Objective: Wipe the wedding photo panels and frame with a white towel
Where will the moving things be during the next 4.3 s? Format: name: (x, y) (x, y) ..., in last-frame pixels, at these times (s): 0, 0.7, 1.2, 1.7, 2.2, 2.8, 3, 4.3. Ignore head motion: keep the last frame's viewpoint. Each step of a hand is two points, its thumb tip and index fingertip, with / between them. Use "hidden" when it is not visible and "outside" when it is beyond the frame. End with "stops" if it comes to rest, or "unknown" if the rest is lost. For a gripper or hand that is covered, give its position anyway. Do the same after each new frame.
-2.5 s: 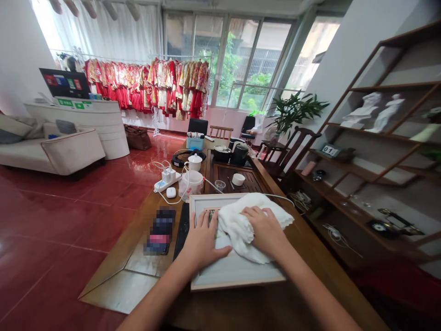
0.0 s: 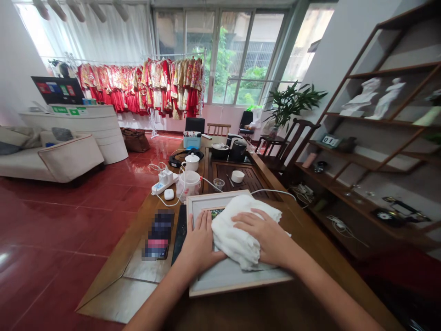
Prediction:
white towel: (244, 230) (245, 228) (251, 222) (243, 232) (256, 225) (247, 230) (249, 222) (251, 225)
right hand: (246, 244)/(234, 229) (247, 247)/(225, 220) (254, 234)/(237, 218) (245, 242)/(234, 229) (254, 234)/(242, 223) (252, 238)/(236, 229) (254, 232)/(236, 222) (250, 234)/(238, 225)

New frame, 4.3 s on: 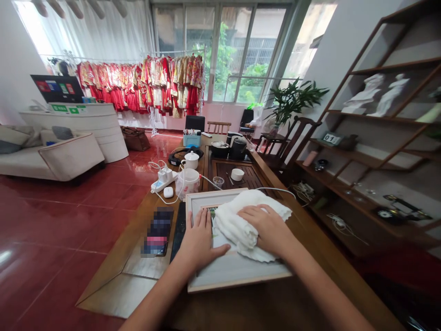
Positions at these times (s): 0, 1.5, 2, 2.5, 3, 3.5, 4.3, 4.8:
white towel: (249, 222) (245, 226) (247, 222) (244, 221) (241, 227) (241, 228) (246, 223) (240, 230)
right hand: (248, 231)/(236, 223) (242, 237)/(231, 227) (244, 227)/(234, 219) (241, 230)/(233, 221) (237, 240)/(229, 229) (233, 244)/(227, 234) (240, 230)/(235, 224) (233, 243)/(227, 235)

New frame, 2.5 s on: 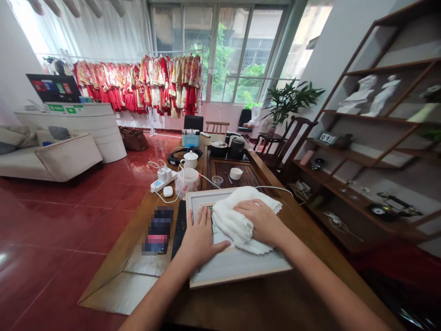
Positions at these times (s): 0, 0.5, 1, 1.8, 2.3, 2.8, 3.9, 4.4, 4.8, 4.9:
white towel: (244, 218) (241, 224) (241, 225) (246, 220) (240, 227) (242, 229) (250, 228) hidden hidden hidden
left hand: (231, 243)/(211, 212) (230, 244)/(213, 215) (228, 245)/(215, 216) (230, 243)/(211, 213) (228, 245)/(215, 217) (226, 244)/(213, 214) (214, 228)/(214, 220) (165, 243)/(163, 233) (165, 243)/(165, 236) (174, 242)/(175, 236)
right hand: (241, 227)/(233, 218) (237, 236)/(229, 226) (234, 241)/(227, 231) (240, 227)/(235, 222) (233, 240)/(227, 232) (238, 243)/(228, 236) (252, 233)/(239, 222) unknown

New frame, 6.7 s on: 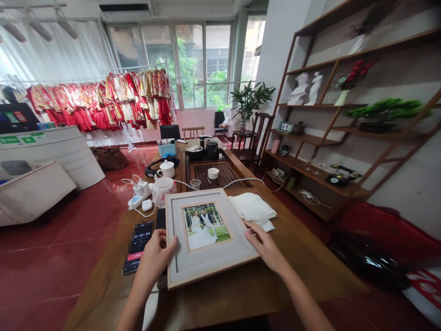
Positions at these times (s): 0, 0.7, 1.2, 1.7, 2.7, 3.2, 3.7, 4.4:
white towel: (252, 210) (252, 210) (252, 210) (252, 210) (252, 210) (250, 199) (247, 194) (207, 223)
white-framed wedding photo: (208, 229) (232, 234) (307, 252) (327, 262) (313, 255) (300, 252) (296, 248) (271, 230)
left hand: (178, 236)/(170, 235) (195, 238)/(183, 232) (266, 255)/(252, 246) (289, 270)/(280, 269) (286, 271)/(278, 274) (252, 190)/(248, 185) (253, 182)/(250, 180) (208, 216)/(203, 207)
right hand: (246, 233)/(241, 221) (274, 250)/(266, 230) (385, 301)/(370, 269) (404, 295)/(384, 270) (371, 275)/(352, 258) (358, 270)/(345, 254) (350, 264)/(339, 249) (313, 239)/(305, 229)

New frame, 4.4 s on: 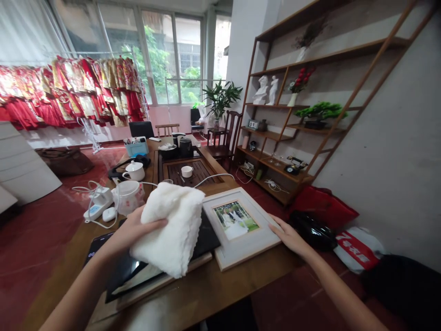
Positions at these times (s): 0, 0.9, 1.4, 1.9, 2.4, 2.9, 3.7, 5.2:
white towel: (169, 227) (133, 233) (145, 217) (137, 231) (136, 237) (148, 222) (158, 228) (140, 243)
white-framed wedding photo: (236, 222) (211, 230) stops
left hand: (168, 220)/(166, 210) (138, 228)/(146, 210) (144, 235)/(142, 214) (145, 239)/(138, 207) (143, 237)/(145, 222) (133, 225)/(136, 214) stops
right hand: (270, 225)/(265, 216) (170, 218)/(174, 195) (161, 218)/(163, 198) (162, 235)/(142, 206) (159, 261)/(148, 221) (165, 221)/(160, 209) (174, 232)/(162, 221) (156, 266)/(138, 234)

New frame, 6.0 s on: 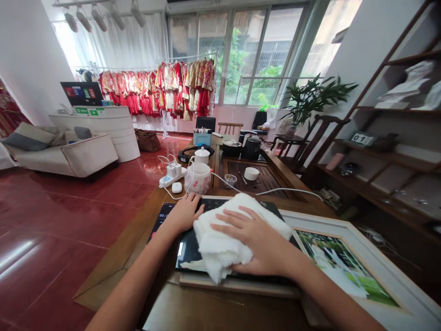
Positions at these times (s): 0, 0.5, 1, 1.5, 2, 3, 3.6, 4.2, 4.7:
white towel: (234, 234) (258, 214) (239, 235) (255, 215) (238, 235) (230, 240) (233, 238) (239, 240) (240, 238)
right hand: (234, 270)/(213, 229) (243, 230)/(238, 203) (233, 281)/(220, 232) (237, 234)/(233, 200) (232, 269)/(214, 227) (236, 235)/(231, 200) (243, 222)/(235, 207) (236, 250)/(223, 216) (230, 273)/(215, 223)

